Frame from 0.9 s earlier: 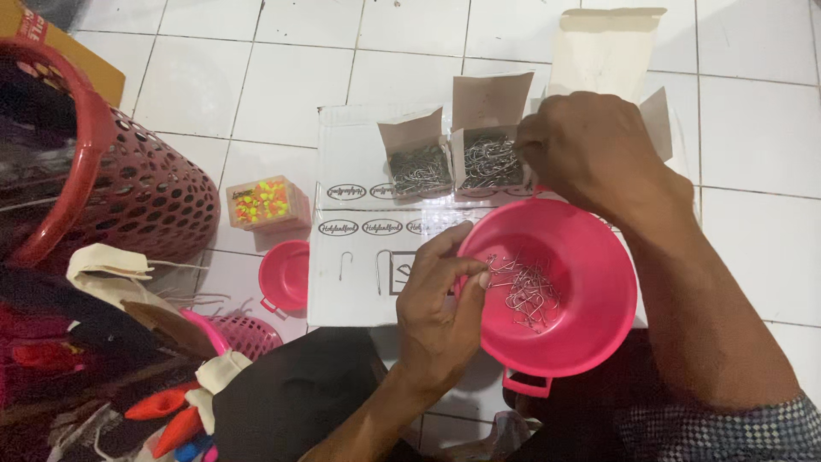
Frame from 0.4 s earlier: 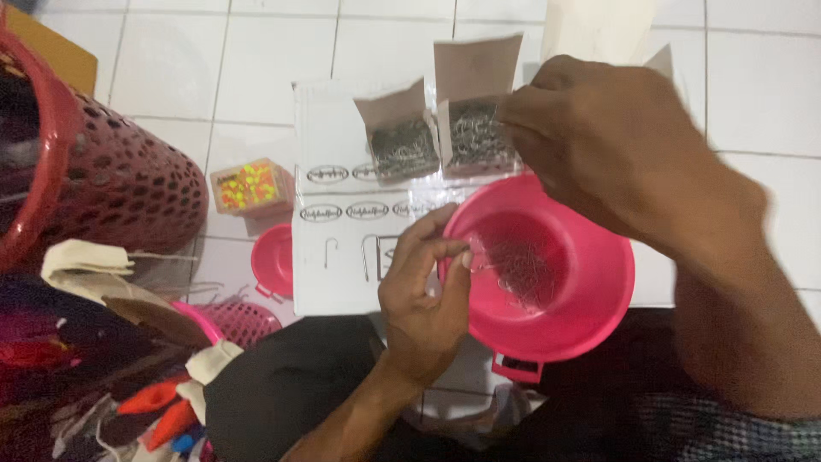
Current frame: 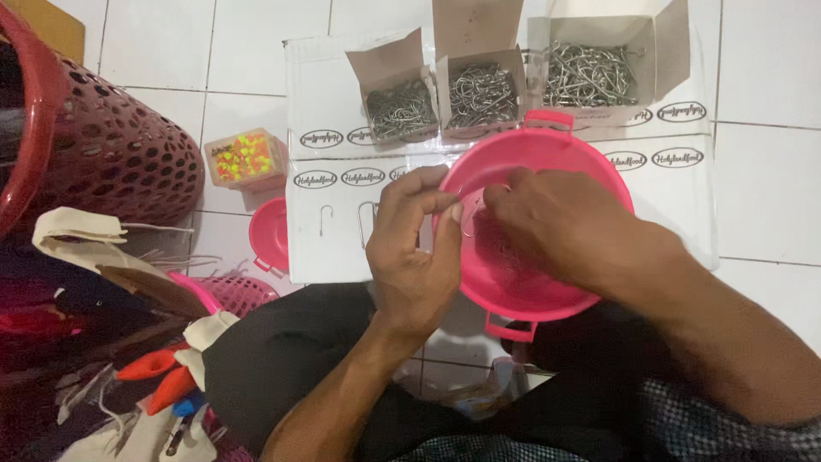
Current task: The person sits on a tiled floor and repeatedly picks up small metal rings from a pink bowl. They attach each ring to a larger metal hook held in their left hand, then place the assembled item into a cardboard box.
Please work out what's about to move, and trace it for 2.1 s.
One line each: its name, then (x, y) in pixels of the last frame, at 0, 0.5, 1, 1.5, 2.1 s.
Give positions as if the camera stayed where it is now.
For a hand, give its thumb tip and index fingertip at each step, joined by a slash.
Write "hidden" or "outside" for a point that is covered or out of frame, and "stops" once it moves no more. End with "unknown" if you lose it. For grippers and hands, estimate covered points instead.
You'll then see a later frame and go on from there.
small metal fishing hook: (464, 201) (447, 186) (454, 186) (451, 191) (466, 190)
right hand: (526, 212)/(510, 202) (494, 203)/(487, 206) (490, 207)/(481, 197) (513, 207)/(500, 203) (505, 210)/(505, 209)

